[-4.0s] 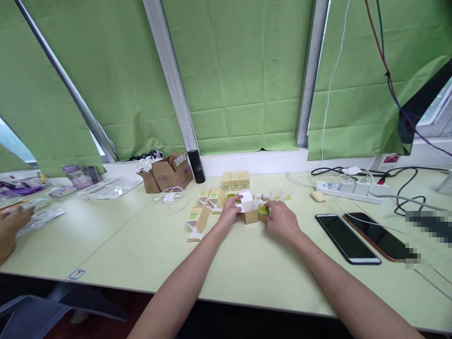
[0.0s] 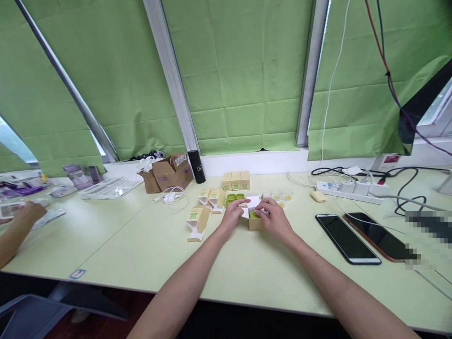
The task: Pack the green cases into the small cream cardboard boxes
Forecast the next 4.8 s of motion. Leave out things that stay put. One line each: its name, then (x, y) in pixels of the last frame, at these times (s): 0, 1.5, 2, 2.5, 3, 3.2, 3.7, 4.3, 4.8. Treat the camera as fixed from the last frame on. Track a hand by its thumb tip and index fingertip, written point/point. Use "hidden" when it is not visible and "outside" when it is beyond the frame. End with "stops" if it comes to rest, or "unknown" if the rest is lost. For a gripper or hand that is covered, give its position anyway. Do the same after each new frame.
left hand: (244, 213)/(251, 202) (245, 211)/(250, 201) (252, 209)/(249, 201) (255, 211)/(249, 202) stops
right hand: (258, 211)/(254, 213) (269, 209)/(265, 200) (268, 208)/(265, 200) (268, 210)/(266, 199) (266, 211)/(265, 200) (263, 210)/(264, 200) (259, 209)/(263, 201) stops

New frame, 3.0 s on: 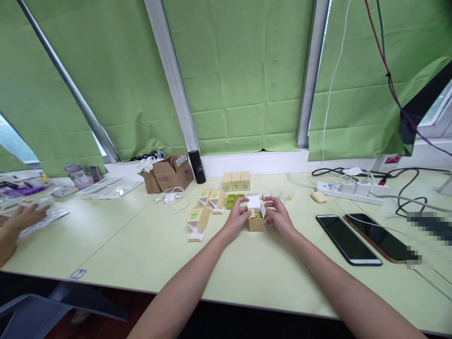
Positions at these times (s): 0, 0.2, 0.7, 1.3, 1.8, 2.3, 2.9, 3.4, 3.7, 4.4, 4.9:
right hand: (267, 212)/(265, 200) (263, 210)/(264, 200) (259, 210)/(263, 201) (259, 211)/(262, 201) (259, 211)/(262, 201) (259, 211)/(262, 202) (262, 210)/(261, 208) (261, 214)/(262, 215) stops

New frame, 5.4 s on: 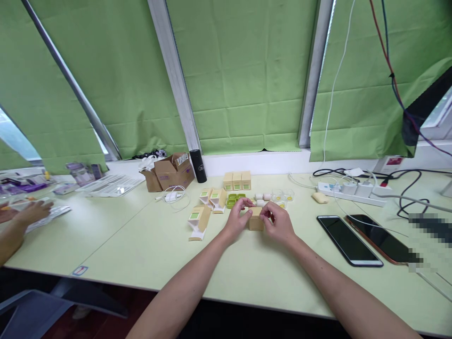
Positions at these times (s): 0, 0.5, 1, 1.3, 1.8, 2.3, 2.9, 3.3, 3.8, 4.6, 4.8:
small cream cardboard box: (256, 219) (256, 219) (256, 219) (255, 219) (254, 219) (256, 218) (257, 217) (259, 217) (254, 187) (259, 183) (258, 183)
left hand: (253, 210)/(252, 205) (253, 213)/(253, 205) (252, 214)/(252, 204) (248, 208)/(248, 203) (244, 215)/(246, 203) (243, 213)/(245, 203) (247, 208)/(248, 202) (258, 220)/(265, 202) (251, 189)/(256, 177) (256, 187)/(262, 182) (258, 188)/(262, 182)
right hand: (264, 217)/(264, 218) (262, 213)/(263, 208) (261, 218)/(262, 206) (266, 214)/(266, 204) (262, 214)/(262, 208) (267, 211)/(263, 203) (270, 223)/(267, 222) stops

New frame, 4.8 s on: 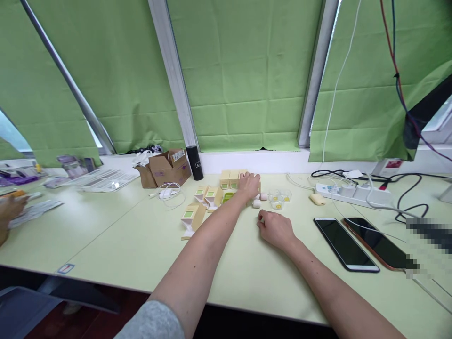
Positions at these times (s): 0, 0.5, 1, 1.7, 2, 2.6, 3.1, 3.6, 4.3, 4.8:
left hand: (255, 187)/(259, 182) (264, 197)/(264, 188) (261, 191)/(261, 182) (262, 191)/(263, 182) (262, 190)/(262, 182) (265, 186)/(263, 177) (260, 202)/(265, 199) (219, 204)/(226, 198) (220, 208)/(224, 208) (224, 212)/(227, 214)

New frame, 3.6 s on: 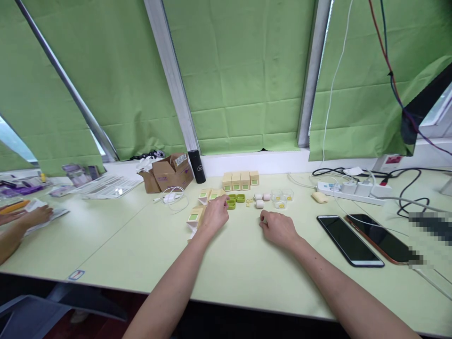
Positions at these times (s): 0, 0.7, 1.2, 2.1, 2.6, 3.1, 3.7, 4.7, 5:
green plastic case: (231, 205) (232, 205) (234, 208) (254, 213) (254, 210) (255, 209) stops
left hand: (224, 206)/(231, 199) (225, 210)/(228, 210) (229, 213)/(231, 215) (249, 218)/(252, 212) (248, 217)/(252, 204) (250, 216)/(253, 204) (248, 212)/(251, 202) (246, 208)/(249, 209) (247, 209)/(249, 211)
right hand: (265, 223)/(264, 223) (265, 224)/(264, 223) (265, 223)/(264, 223) (259, 219)/(257, 207) (258, 218)/(255, 204) (258, 216)/(257, 201) stops

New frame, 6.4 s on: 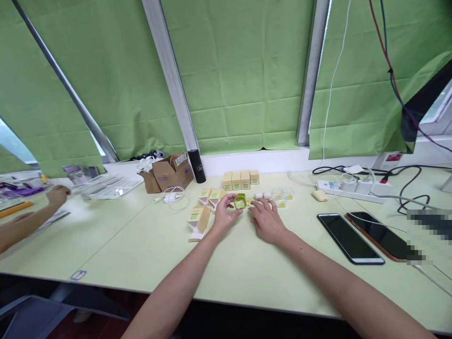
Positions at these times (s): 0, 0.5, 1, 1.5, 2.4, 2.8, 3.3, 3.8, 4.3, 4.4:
green plastic case: (240, 203) (243, 204) (245, 204) (250, 208) (250, 210) (250, 210) (252, 211) stops
small pale yellow insert: hidden hidden (249, 220) (262, 206) (262, 210) (261, 207) (260, 209) (258, 210) stops
left hand: (242, 209)/(237, 197) (244, 211)/(239, 198) (246, 212)/(241, 198) (250, 217)/(248, 203) (251, 218)/(249, 205) (252, 218)/(249, 204) (252, 219)/(251, 205) stops
right hand: (255, 219)/(249, 211) (253, 213)/(247, 211) (255, 221)/(248, 221) (263, 203)/(264, 207) (263, 203)/(266, 210) (261, 206)/(262, 204) (259, 210)/(261, 206) (261, 210)/(257, 208) (260, 213)/(255, 212) (260, 214)/(255, 214)

